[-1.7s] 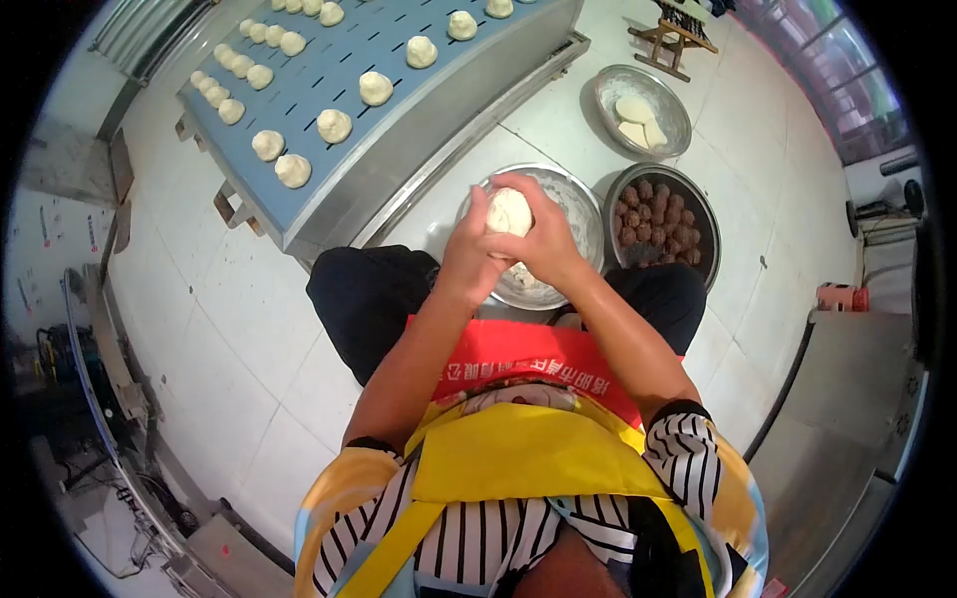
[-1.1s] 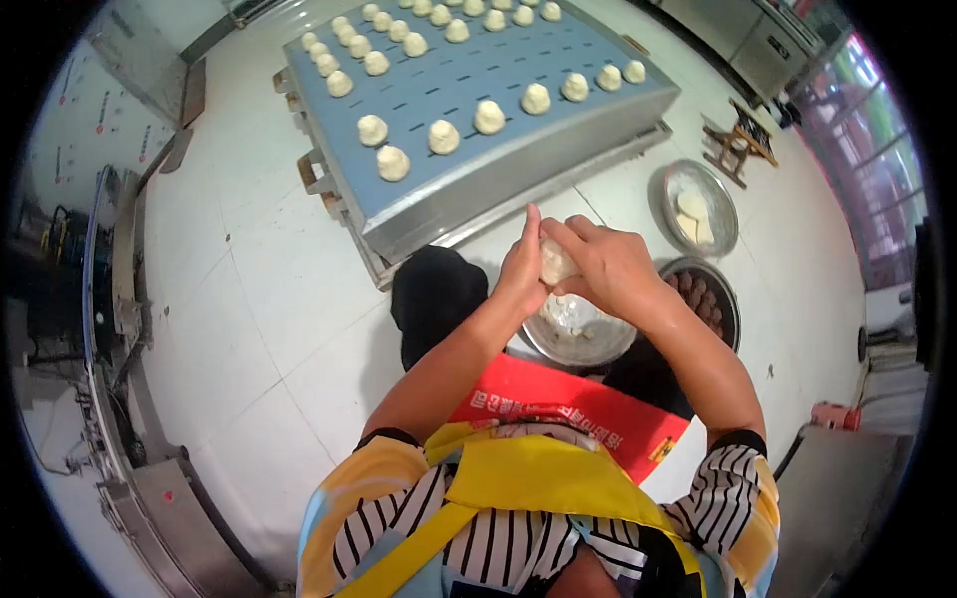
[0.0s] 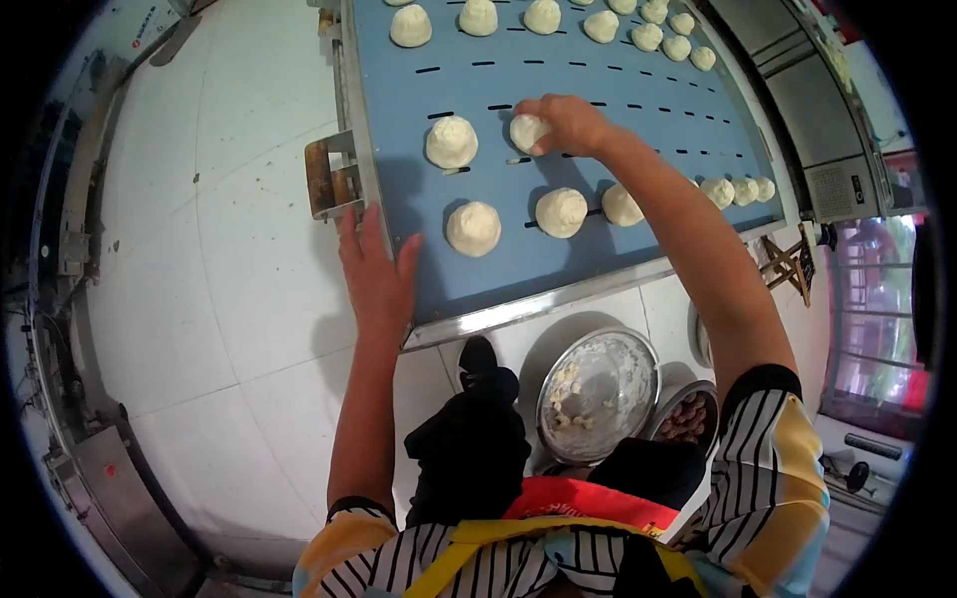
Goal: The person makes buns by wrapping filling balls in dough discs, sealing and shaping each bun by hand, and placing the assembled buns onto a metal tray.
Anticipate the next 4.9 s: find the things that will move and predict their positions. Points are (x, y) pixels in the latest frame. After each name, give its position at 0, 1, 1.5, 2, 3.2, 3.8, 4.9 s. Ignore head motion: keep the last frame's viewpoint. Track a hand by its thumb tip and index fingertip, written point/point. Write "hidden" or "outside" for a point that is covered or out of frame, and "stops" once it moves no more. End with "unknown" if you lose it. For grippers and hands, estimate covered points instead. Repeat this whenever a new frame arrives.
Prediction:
steel basin with dough scraps: (598, 395) (598, 395) (598, 395) (598, 395) (747, 329) (725, 325) (707, 324)
steel basin with dough discs: (703, 339) (703, 339) (703, 339) (703, 339) hidden (607, 363) (582, 365)
left hand: (413, 239)/(371, 206) (401, 239)/(375, 206) (402, 236)/(376, 208) (615, 378)/(623, 348) (718, 307)/(705, 285) (708, 322)/(701, 318) (524, 353)/(517, 340)
right hand: (536, 150)/(522, 112) (523, 153)/(515, 116) (659, 189)/(682, 134) (669, 403)/(673, 396) (647, 369)/(641, 366) (603, 421)/(588, 421) (654, 447)/(668, 444)

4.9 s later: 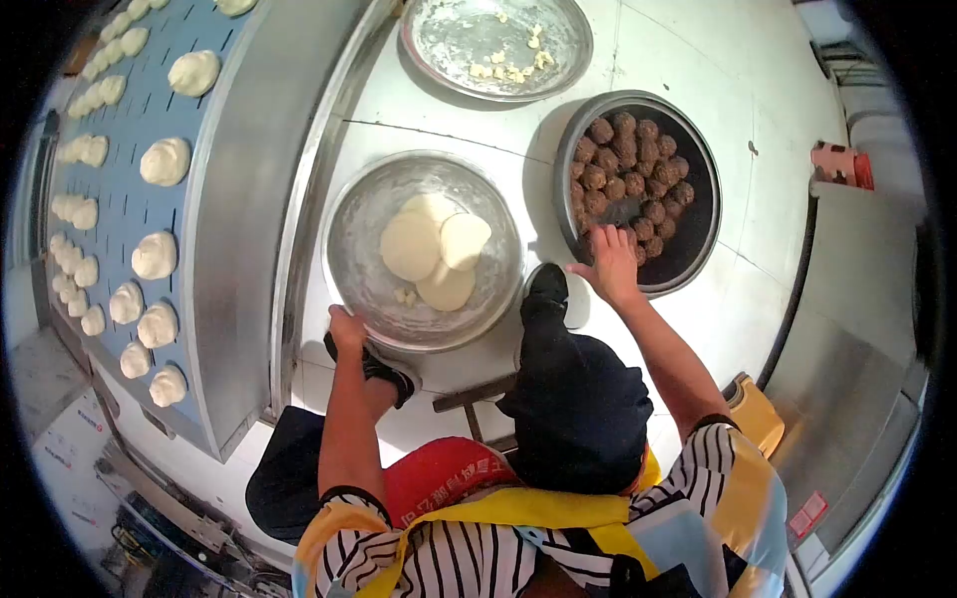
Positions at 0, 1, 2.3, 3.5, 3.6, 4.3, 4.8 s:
dough disc wrapper: (465, 241) (487, 249) (420, 242) (452, 263) (466, 255) (403, 244) (422, 283)
brown filling ball: hidden hidden hidden hidden (609, 224) (318, 437) (341, 486)
left hand: (359, 313)/(345, 312) (344, 274)/(328, 257) (407, 228)/(424, 211) (441, 229)/(473, 220) (444, 227)/(480, 217) (315, 446)/(306, 389) (345, 504)/(328, 454)
right hand: (575, 257)/(593, 235) (459, 244)/(454, 235) (574, 215)/(573, 194) (615, 247)/(619, 223) (604, 243)/(611, 208) (340, 446)/(286, 419) (332, 451)/(340, 444)

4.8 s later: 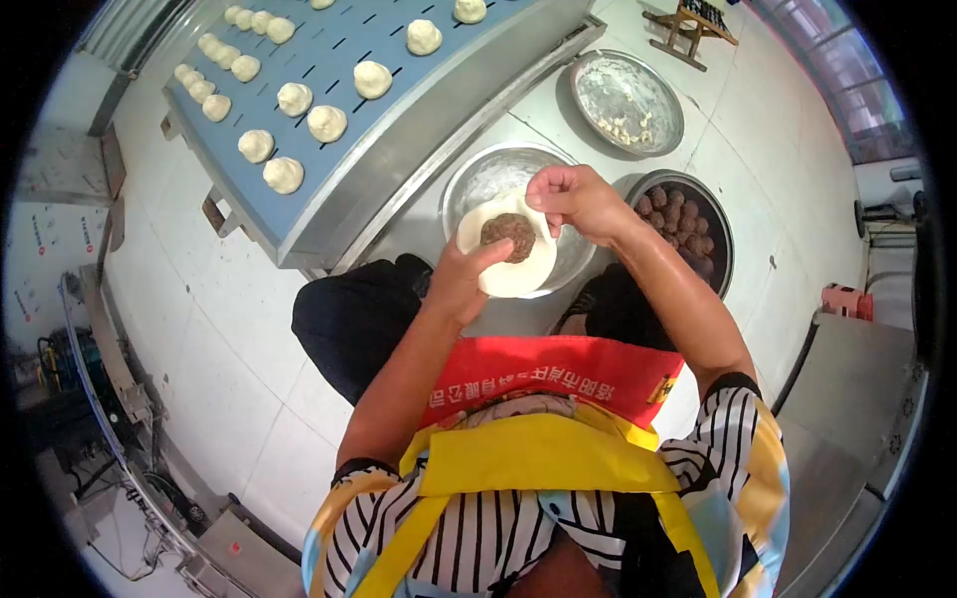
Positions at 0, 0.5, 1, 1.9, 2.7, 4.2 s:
dough disc wrapper: (507, 245) (523, 247) (534, 250) (525, 228) (524, 246) (522, 251)
brown filling ball: (507, 236) (521, 239) (531, 245) (526, 226) (525, 249) (518, 246)
left hand: (511, 243)/(509, 212) (523, 240)/(513, 206) (531, 244)/(520, 215) (521, 227)/(507, 199) (523, 238)/(521, 222) (517, 237)/(513, 225)
right hand: (530, 199)/(531, 204) (538, 214)/(542, 210) (546, 228)/(550, 221) (548, 215)/(553, 212) (539, 239)/(540, 233) (530, 241)/(531, 232)

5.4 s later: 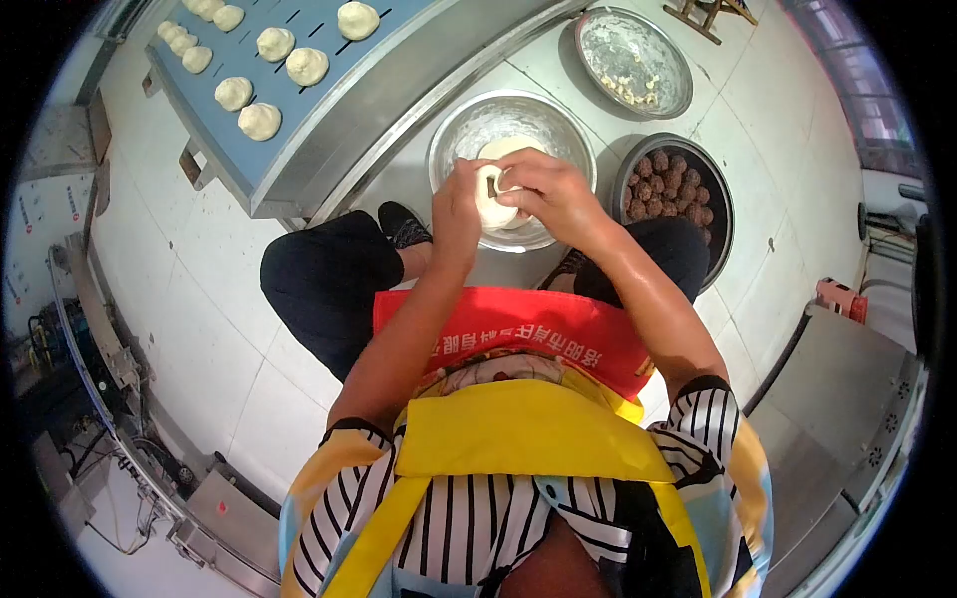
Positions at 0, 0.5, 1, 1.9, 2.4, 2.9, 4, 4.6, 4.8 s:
dough disc wrapper: (496, 197) (493, 210) (490, 193) (504, 203) (509, 203) (503, 214) (511, 214) stops
left hand: (458, 157)/(496, 168) (466, 155)/(499, 178) (454, 157)/(484, 161) (492, 140)/(511, 168) (467, 151)/(504, 161) (467, 164)/(504, 165) (475, 165)/(511, 167) (487, 176)/(518, 182) (470, 178)/(500, 170)
right hand: (504, 200)/(504, 191) (496, 216)/(495, 200) (487, 213)/(485, 176) (476, 214)/(482, 168) (478, 207)/(478, 167) (471, 225)/(475, 187) (479, 216)/(478, 180) (481, 218)/(476, 192) (478, 211)/(475, 185)

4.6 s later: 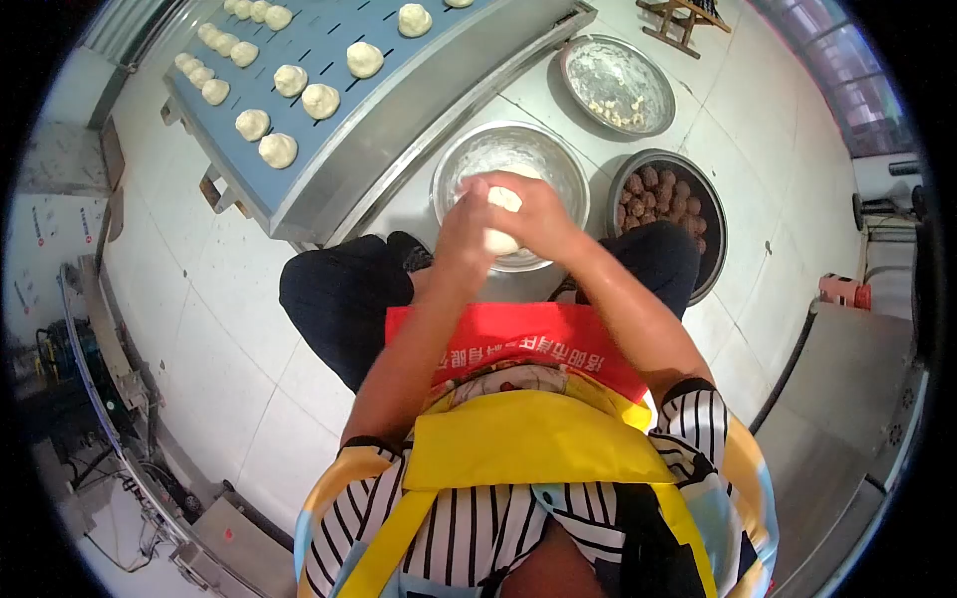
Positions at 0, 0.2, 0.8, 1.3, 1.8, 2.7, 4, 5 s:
dough disc wrapper: (502, 217) (500, 213) (494, 213) (492, 219) (480, 207) (476, 199) (504, 202) (493, 206)
left hand: (480, 185)/(508, 192) (466, 188)/(493, 183) (458, 185)/(491, 179) (460, 185)/(490, 183) (442, 179)/(456, 173) (446, 177)/(479, 162) (443, 159)/(506, 170) (445, 156)/(506, 171)
right hand: (477, 219)/(472, 200) (474, 214)/(472, 195) (465, 213)/(462, 191) (464, 215)/(456, 196) (464, 221)/(488, 173) (485, 177)/(497, 169) (488, 236)/(490, 154) (470, 220)/(469, 179)

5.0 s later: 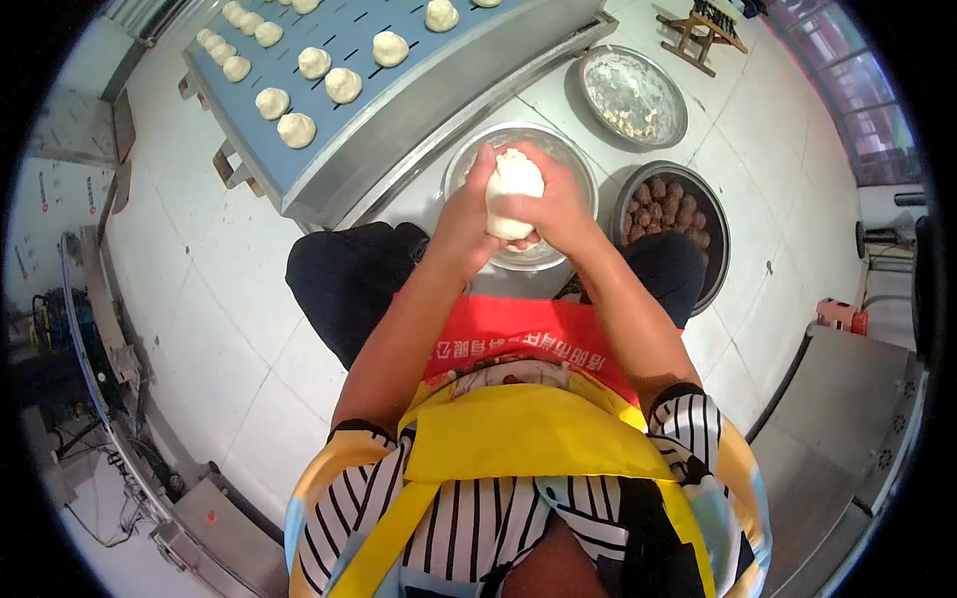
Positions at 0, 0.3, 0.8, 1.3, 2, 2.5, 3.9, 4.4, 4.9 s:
dough disc wrapper: (513, 194) (512, 188) (506, 193) (497, 211) (504, 212) (469, 192) (356, 32) stops
left hand: (471, 142)/(526, 163) (463, 140)/(521, 160) (458, 145)/(515, 154) (452, 155)/(518, 159) (461, 172)/(513, 173) (420, 146)/(480, 152) (277, 147)/(250, 149) stops
right hand: (491, 204)/(491, 167) (486, 208)/(496, 159) (476, 208)/(492, 156) (472, 242)/(482, 174) (472, 249)/(482, 166) (470, 223)/(455, 159) (366, 33)/(343, 32) (358, 39)/(339, 29) (351, 41)/(337, 27)

